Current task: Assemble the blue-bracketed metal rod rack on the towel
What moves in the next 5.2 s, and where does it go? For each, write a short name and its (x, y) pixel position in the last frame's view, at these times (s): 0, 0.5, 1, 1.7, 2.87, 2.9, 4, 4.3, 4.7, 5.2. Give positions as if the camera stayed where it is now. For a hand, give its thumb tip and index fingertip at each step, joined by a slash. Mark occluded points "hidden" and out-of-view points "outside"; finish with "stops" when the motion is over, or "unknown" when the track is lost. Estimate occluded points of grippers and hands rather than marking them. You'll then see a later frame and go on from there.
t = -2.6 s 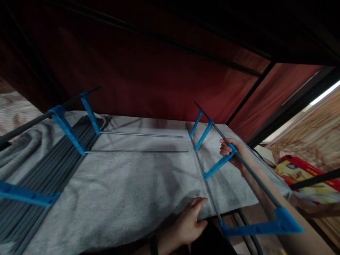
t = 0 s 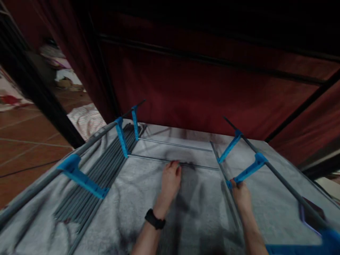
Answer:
metal side frame with blue brackets: (249, 172) (254, 172) (251, 169) (251, 174) (263, 184) (263, 184) (259, 184) (259, 183) (257, 185) (254, 187)
blue-bracketed side frame with two cross rods: (122, 140) (120, 137) (109, 148) hidden (109, 186) stops
left hand: (179, 169)/(181, 163) (125, 150)/(121, 147) (118, 164)/(115, 166) unknown
right hand: (230, 179)/(231, 182) (237, 181)/(237, 182) (236, 179)/(236, 180) (240, 186)/(238, 185) (242, 191)/(240, 194) (242, 192)/(240, 194) (239, 192)/(238, 201) (242, 188)/(238, 191) unknown

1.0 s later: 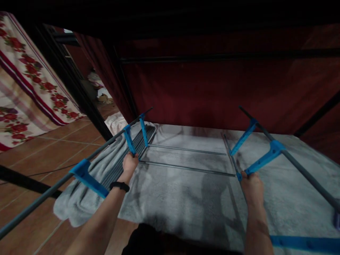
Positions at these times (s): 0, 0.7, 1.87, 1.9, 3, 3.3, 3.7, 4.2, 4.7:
metal side frame with blue brackets: (261, 162) (263, 168) (275, 178) (275, 178) (270, 179) (269, 176) (268, 179) (268, 183) (263, 181)
blue-bracketed side frame with two cross rods: (130, 142) hidden (130, 168) stops
right hand: (243, 172)/(246, 174) (249, 180)/(248, 179) (250, 185)/(249, 188) (250, 185)/(249, 188) (246, 186)/(246, 194) (248, 180)/(245, 184) unknown

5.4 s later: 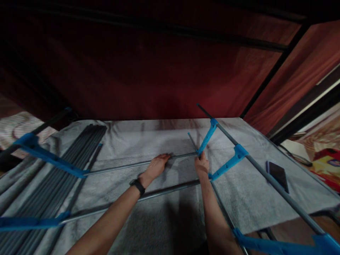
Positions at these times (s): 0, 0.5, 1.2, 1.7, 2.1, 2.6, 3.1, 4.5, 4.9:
blue-bracketed side frame with two cross rods: (24, 223) outside (26, 195) (27, 195) (22, 196) (40, 191) (36, 196) (33, 199) (33, 199)
left hand: (165, 162)/(173, 158) (63, 225)/(64, 221) (59, 202)/(62, 199) (65, 201)/(62, 201) (70, 199)/(58, 200) (80, 200)/(71, 199) (76, 205)/(70, 208) (79, 203)/(74, 204) (75, 207)/(72, 208)
right hand: (199, 158)/(202, 153) (199, 164)/(202, 163) (205, 166)/(208, 164) (204, 165)/(205, 163) (203, 165)/(206, 162) (216, 185)/(213, 179) (214, 196)/(220, 185) (211, 198)/(218, 185) (210, 199)/(217, 186)

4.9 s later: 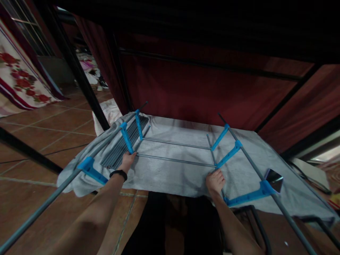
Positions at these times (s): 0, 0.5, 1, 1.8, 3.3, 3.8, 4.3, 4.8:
metal side frame with blue brackets: (228, 157) (229, 156) (228, 155) (228, 156) (234, 160) (235, 161) (233, 159) (237, 164)
blue-bracketed side frame with two cross rods: (127, 140) (128, 140) (128, 140) (128, 140) (123, 150) (122, 151) (123, 150) (117, 154)
right hand: (212, 174)/(219, 168) (213, 174)/(220, 170) (214, 175)/(221, 170) (213, 175)/(220, 170) (224, 173)/(225, 178) (225, 175)/(228, 181) unknown

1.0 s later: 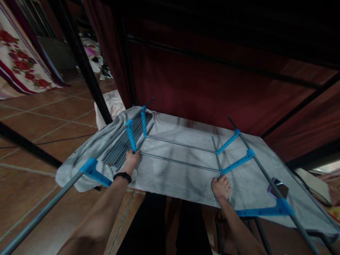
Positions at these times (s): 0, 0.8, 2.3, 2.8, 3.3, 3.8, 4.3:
metal side frame with blue brackets: (237, 164) (237, 164) (244, 169) (244, 170) (242, 168) (244, 173) (244, 174)
blue-bracketed side frame with two cross rods: (132, 137) (132, 138) (126, 149) (125, 149) (127, 149) (120, 151) (123, 152)
left hand: (139, 152)/(138, 153) (139, 152)/(138, 153) (136, 159)/(134, 163) (137, 159)/(135, 163) (143, 168)/(138, 164) (148, 140)/(145, 139) (148, 142)/(147, 142)
right hand: (218, 181)/(226, 176) (217, 180)/(225, 176) (229, 180)/(229, 185) (229, 182)/(231, 188) unknown

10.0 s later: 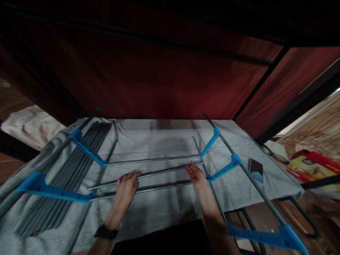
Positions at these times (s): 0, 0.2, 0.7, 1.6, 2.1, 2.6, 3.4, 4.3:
gray metal rod: (151, 174) (155, 170) (162, 166) (158, 169) stops
left hand: (134, 179)/(141, 175) (138, 177)/(146, 172) (131, 177)/(128, 177) (130, 171)/(126, 174) unknown
right hand: (191, 165)/(193, 164) (192, 163)/(193, 163) (194, 162)/(195, 163) (186, 163)/(189, 165) (182, 162)/(183, 163) (181, 163)/(182, 164) (181, 164)/(184, 165) (180, 163)/(181, 163)

